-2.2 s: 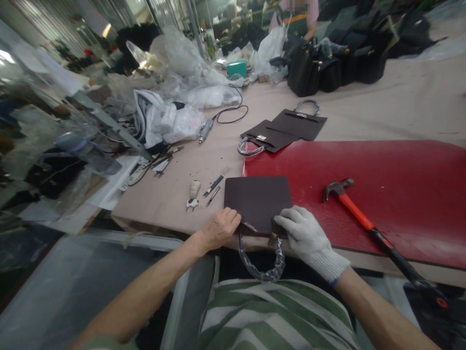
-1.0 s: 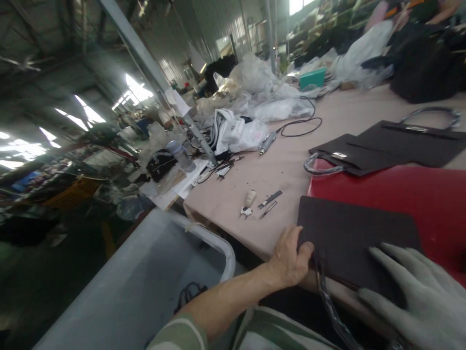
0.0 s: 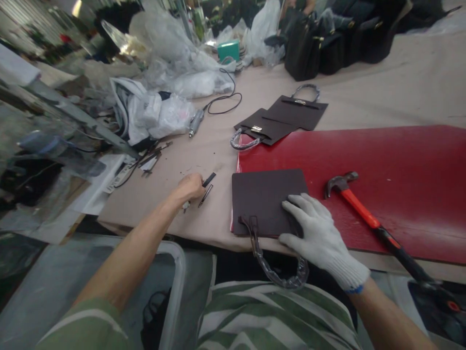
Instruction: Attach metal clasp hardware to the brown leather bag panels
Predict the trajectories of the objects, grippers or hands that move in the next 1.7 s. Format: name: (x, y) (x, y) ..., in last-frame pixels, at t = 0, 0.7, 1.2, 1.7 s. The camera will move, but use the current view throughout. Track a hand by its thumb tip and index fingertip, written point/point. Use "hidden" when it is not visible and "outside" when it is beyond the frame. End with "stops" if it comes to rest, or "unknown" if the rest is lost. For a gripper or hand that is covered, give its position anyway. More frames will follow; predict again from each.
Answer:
flat dark metal punch: (207, 182) (247, 195) (262, 206) (267, 208)
left hand: (203, 192)/(202, 191) (256, 204)/(250, 197) (263, 215)/(267, 211) (265, 215)/(270, 213)

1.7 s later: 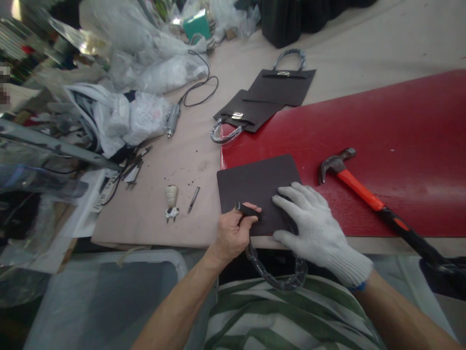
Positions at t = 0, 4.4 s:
brown leather bag panel with wrapped handle: (260, 194) (262, 224)
flat dark metal punch: (249, 211) (231, 248)
left hand: (253, 215)/(258, 212) (246, 247)/(248, 242)
right hand: (279, 227)/(275, 199) (258, 257)/(258, 266)

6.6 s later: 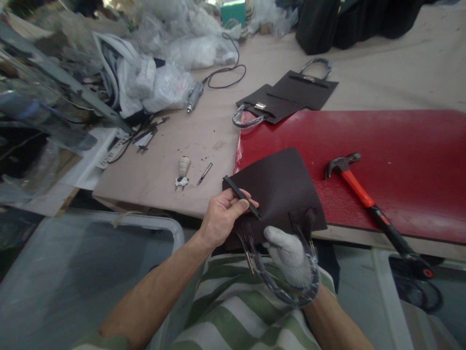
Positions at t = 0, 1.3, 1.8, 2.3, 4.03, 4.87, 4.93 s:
brown leather bag panel with wrapped handle: hidden (279, 181) (274, 182) (268, 182) stops
flat dark metal punch: (242, 197) (257, 173) (258, 180) (262, 191) (266, 191) (257, 200) (255, 196)
claw hammer with orange and black handle: (371, 207) (371, 207) (371, 207) (371, 207) (367, 225) (309, 190) (309, 190)
left hand: (252, 199)/(247, 197) (265, 180)/(265, 176) (261, 188)/(264, 186) (262, 195)/(268, 193) (264, 199)/(268, 197) (262, 200)/(264, 198) (260, 197)/(263, 196)

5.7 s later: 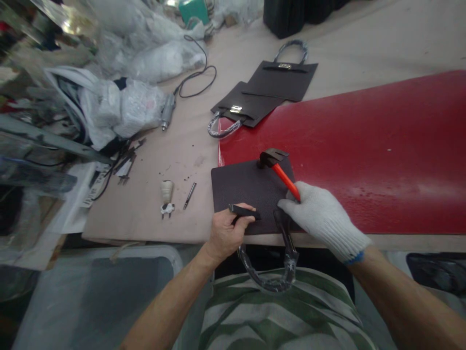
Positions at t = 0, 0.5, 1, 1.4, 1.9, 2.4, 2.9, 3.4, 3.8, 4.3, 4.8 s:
flat dark metal punch: (244, 211) (245, 212) (245, 209) (246, 208) (246, 205) (226, 197) (234, 201) (244, 205) (246, 205) (248, 207) (253, 205)
claw hammer with orange and black handle: (301, 199) (301, 199) (303, 200) (303, 200) (303, 199) (306, 202) (307, 202) (307, 202) (307, 202) (309, 203) (312, 203)
left hand: (250, 214)/(254, 212) (252, 215)/(257, 212) (251, 214)/(256, 211) (251, 213)/(256, 211) (251, 211)/(255, 207) (239, 200)/(235, 196) (244, 207)/(242, 202) (251, 212)/(252, 206) (252, 213)/(255, 210) (253, 213)/(258, 211) (256, 215)/(260, 212)
right hand: (283, 202)/(291, 203) (283, 201)/(291, 203) (283, 201)/(291, 202) (283, 201)/(291, 202) (283, 201)/(290, 201) (285, 197)/(294, 202) (285, 196)/(294, 202) (285, 196)/(296, 202) (285, 196)/(297, 203) (286, 197)/(296, 202) (290, 194)/(296, 201)

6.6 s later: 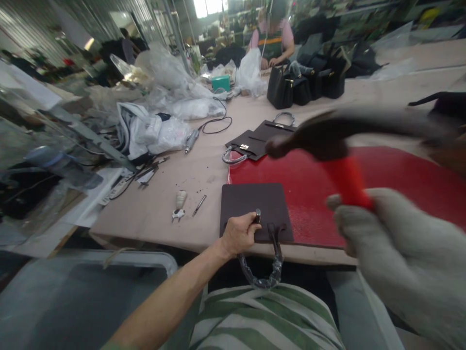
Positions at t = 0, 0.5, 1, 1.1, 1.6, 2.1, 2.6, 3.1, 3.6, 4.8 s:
flat dark metal punch: (257, 218) (256, 220) (216, 195) (212, 200) (208, 207) stops
thin round metal punch: (199, 205) (199, 205) (199, 205) (199, 205) (199, 205) (199, 191) (246, 213) (248, 214) (252, 221) (255, 220)
claw hammer with orange and black handle: (306, 226) (300, 223) (293, 225) (294, 226) (296, 224) (295, 226) (295, 225) (293, 225) (295, 225) (323, 245)
left hand: (257, 226)/(260, 223) (257, 227)/(260, 224) (224, 199)/(221, 200) (218, 203)/(214, 206) (200, 202)/(199, 204) (204, 195)/(203, 196) (251, 213)/(248, 212) (250, 215)/(250, 215) (253, 222)/(256, 223) (255, 224)/(260, 224)

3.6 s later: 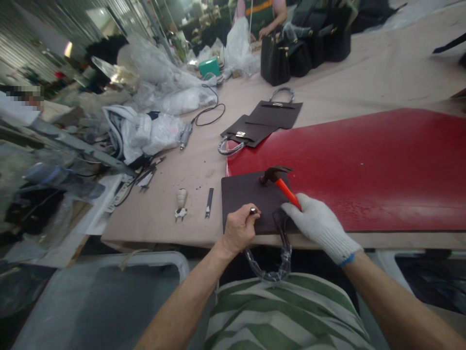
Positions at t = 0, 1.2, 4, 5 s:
thin round metal punch: (254, 212) (259, 210) (221, 199) (221, 199)
claw hammer with orange and black handle: (302, 211) (335, 231) (347, 205) (347, 205)
left hand: (255, 213)/(259, 214) (258, 215)/(264, 214) (151, 260)/(156, 257) (291, 119)/(287, 113)
right hand: (286, 204)/(294, 212) (315, 235)/(324, 240) (287, 198)/(290, 186) (297, 202)/(297, 187)

